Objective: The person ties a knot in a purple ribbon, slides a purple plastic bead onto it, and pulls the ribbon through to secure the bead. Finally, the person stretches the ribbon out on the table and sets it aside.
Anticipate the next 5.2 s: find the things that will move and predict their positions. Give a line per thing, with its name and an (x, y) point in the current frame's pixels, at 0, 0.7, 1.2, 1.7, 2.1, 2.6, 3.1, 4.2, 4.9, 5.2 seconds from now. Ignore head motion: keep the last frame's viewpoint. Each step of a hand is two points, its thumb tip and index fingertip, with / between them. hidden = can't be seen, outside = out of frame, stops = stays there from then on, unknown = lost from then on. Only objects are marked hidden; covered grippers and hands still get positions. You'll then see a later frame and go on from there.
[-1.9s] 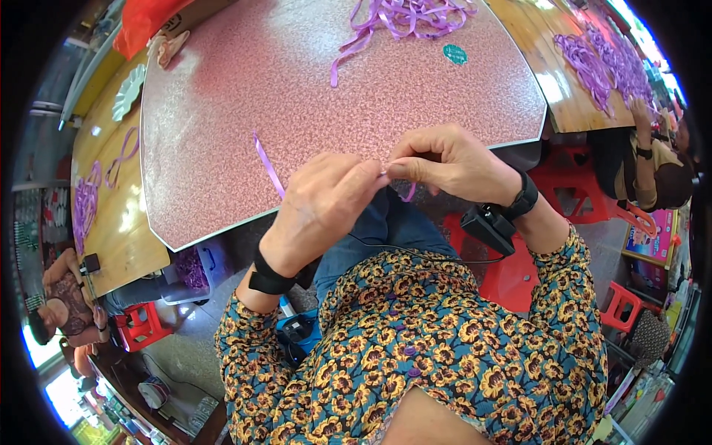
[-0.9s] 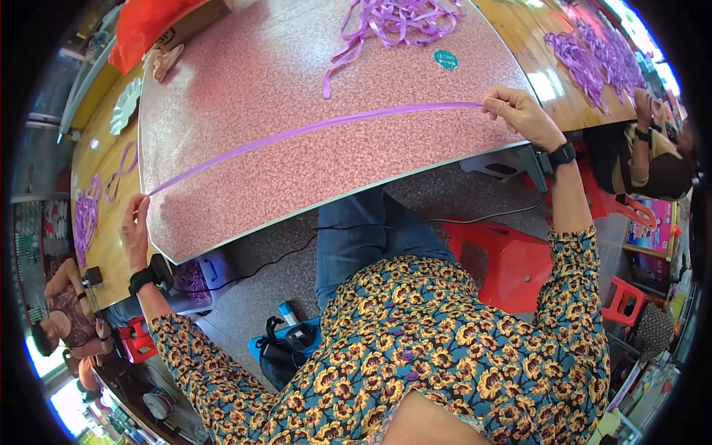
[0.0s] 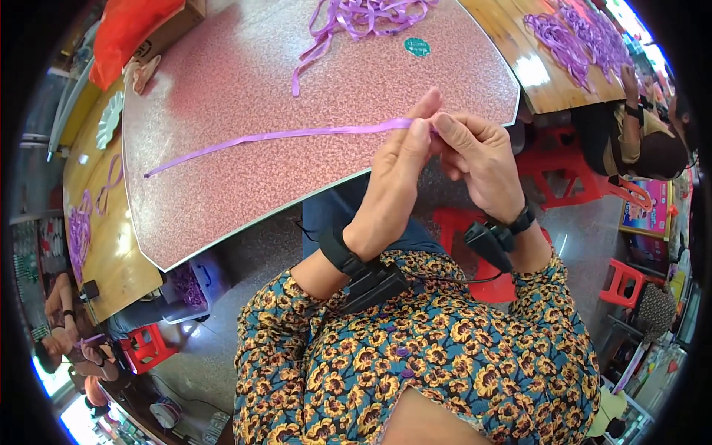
purple ribbon with bead: (291, 133) (276, 137) (303, 110) (325, 131) (357, 160) (357, 158) (355, 158) (346, 148) (330, 138) (334, 140)
left hand: (426, 123)/(433, 95) (386, 120)/(421, 104) (168, 149)/(181, 127) (156, 156)/(169, 134) (291, 130)/(297, 112) (340, 145)/(333, 138) (344, 144)/(343, 144) (309, 142)/(330, 143) (320, 145)/(332, 140) (317, 151)/(338, 147)
right hand: (446, 118)/(428, 126) (419, 142)/(421, 123) (586, 115)/(572, 108) (583, 93)/(578, 89) (373, 97)/(362, 89) (344, 130)/(327, 122) (354, 131)/(336, 120) (344, 134)/(327, 117) (343, 132)/(326, 121) (352, 127)/(331, 129)

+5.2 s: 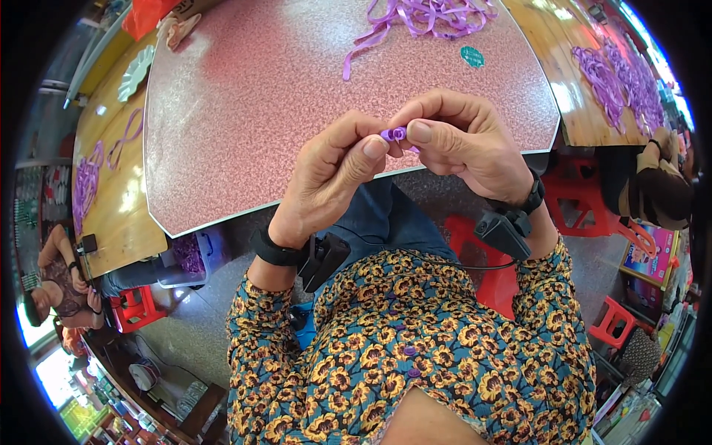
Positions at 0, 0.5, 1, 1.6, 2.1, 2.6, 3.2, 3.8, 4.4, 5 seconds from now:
purple ribbon with bead: (395, 135) (395, 138) (394, 136) (399, 137) (395, 139) (397, 149) (406, 152) (408, 150) (407, 157) (408, 157)
left hand: (378, 142)/(394, 142) (388, 149)/(392, 144) (389, 146)/(392, 139) (395, 143)/(398, 152) (390, 144)/(403, 148) (390, 158)/(399, 156) (393, 151)/(401, 185) (402, 163)/(415, 145) (409, 168)/(401, 153) (401, 160)/(416, 169)
right hand: (419, 126)/(393, 123) (409, 134)/(397, 125) (413, 142)/(404, 129) (418, 143)/(410, 136) (412, 144)/(396, 132) (411, 150)/(400, 138) (416, 157)/(410, 139) (422, 160)/(415, 139) (419, 168)/(422, 149) (415, 171)/(419, 152)

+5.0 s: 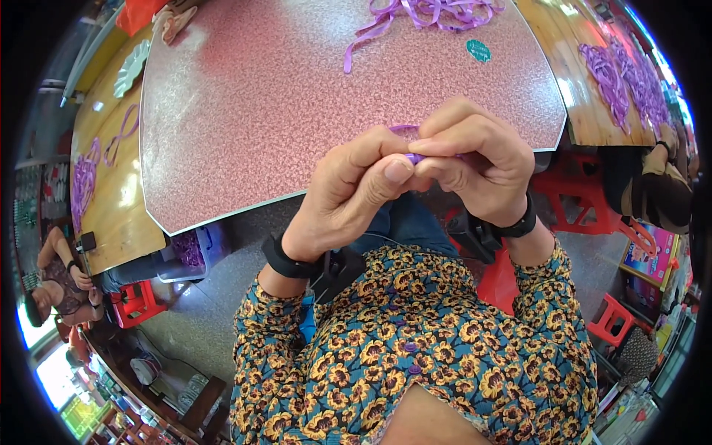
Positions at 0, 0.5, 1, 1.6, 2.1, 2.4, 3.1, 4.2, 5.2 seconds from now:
purple ribbon with bead: (413, 158) (415, 156) (409, 121) (410, 107) (409, 137) (405, 138) (294, 110) (104, 187) (104, 187)
purple ribbon: (362, 39) (362, 39) (362, 39) (362, 39) (362, 39) (362, 39) (362, 39) (395, 35) (368, 119)
left hand: (405, 162)/(421, 170) (393, 146)/(412, 154) (398, 154)/(408, 161) (391, 127)/(412, 145) (383, 133)/(402, 141) (377, 135)/(392, 136) (208, 128)/(207, 106) (373, 65)/(369, 61) (362, 137)/(367, 132)
right hand: (420, 174)/(424, 154) (412, 174)/(424, 146) (415, 180)/(424, 154) (410, 144)/(420, 130) (413, 155)/(412, 127) (415, 155)/(413, 129) (443, 116)/(436, 102) (471, 112)/(467, 102) (400, 115)/(389, 111)

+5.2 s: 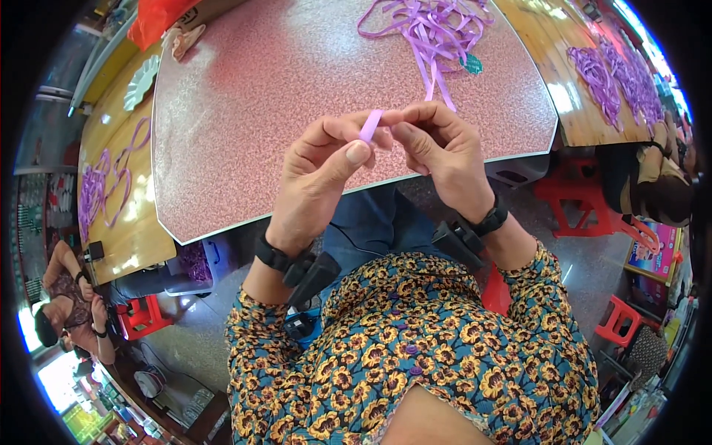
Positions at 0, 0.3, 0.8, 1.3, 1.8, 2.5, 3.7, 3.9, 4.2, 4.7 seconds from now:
purple ribbon: (372, 125) (377, 121) (371, 138) (370, 138) (373, 138) (380, 138) (378, 128) (383, 122) (385, 119) (382, 130)
left hand: (366, 146)/(371, 142) (370, 158)/(379, 150) (365, 160)/(378, 151) (364, 138)/(369, 128) (376, 144)/(370, 109) (383, 146)/(379, 110) (377, 127)/(382, 123) (386, 124)/(389, 118) (390, 125)/(382, 107) (378, 126)/(368, 101)
right hand: (399, 127)/(390, 123) (391, 125)/(384, 129) (381, 139)/(378, 144) (381, 138)/(377, 136) (385, 136)/(384, 132) (387, 126)/(381, 135) (399, 120)/(393, 104) (403, 117)/(398, 98) (406, 116)/(404, 99) (399, 124)/(389, 118)

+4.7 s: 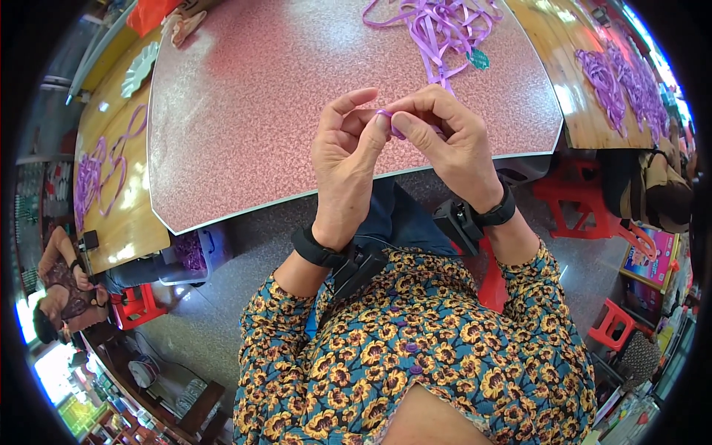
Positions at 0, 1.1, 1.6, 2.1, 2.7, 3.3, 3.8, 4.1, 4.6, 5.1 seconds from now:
left hand: (382, 118)/(372, 90) (398, 130)/(393, 105) (398, 139)/(387, 118) (394, 135)/(380, 128) (395, 130)/(383, 116) (379, 122)/(387, 112) (383, 121)/(386, 115) (381, 122)/(385, 121) (378, 122)/(384, 119) (382, 131)/(387, 122)
right hand: (404, 116)/(394, 109) (410, 103)/(391, 96) (405, 105)/(390, 97) (403, 108)/(391, 99) (409, 110)/(391, 100) (418, 116)/(394, 97) (408, 116)/(392, 95) (410, 114)/(401, 94) (410, 122)/(404, 119) (407, 121)/(402, 124)

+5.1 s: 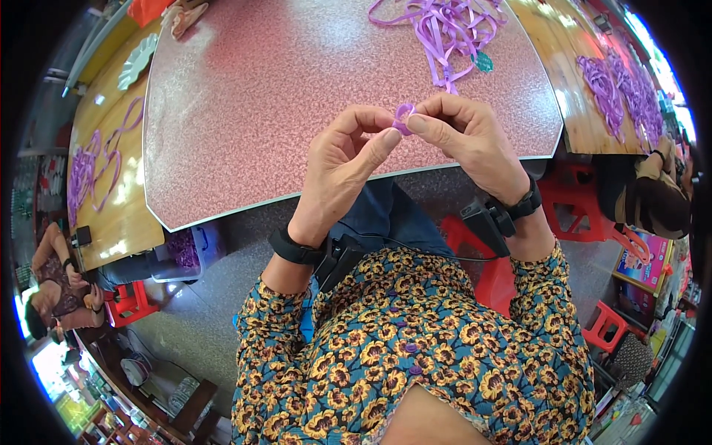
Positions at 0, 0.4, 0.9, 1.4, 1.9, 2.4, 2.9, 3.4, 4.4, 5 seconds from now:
right hand: (416, 121)/(409, 123) (423, 130)/(417, 123) (424, 128)/(419, 120) (434, 131)/(423, 118) (418, 122)/(417, 118) (425, 129)/(415, 118) (417, 129)/(415, 121) (414, 128)/(404, 113) (409, 125)/(402, 117) (404, 129)/(398, 121)

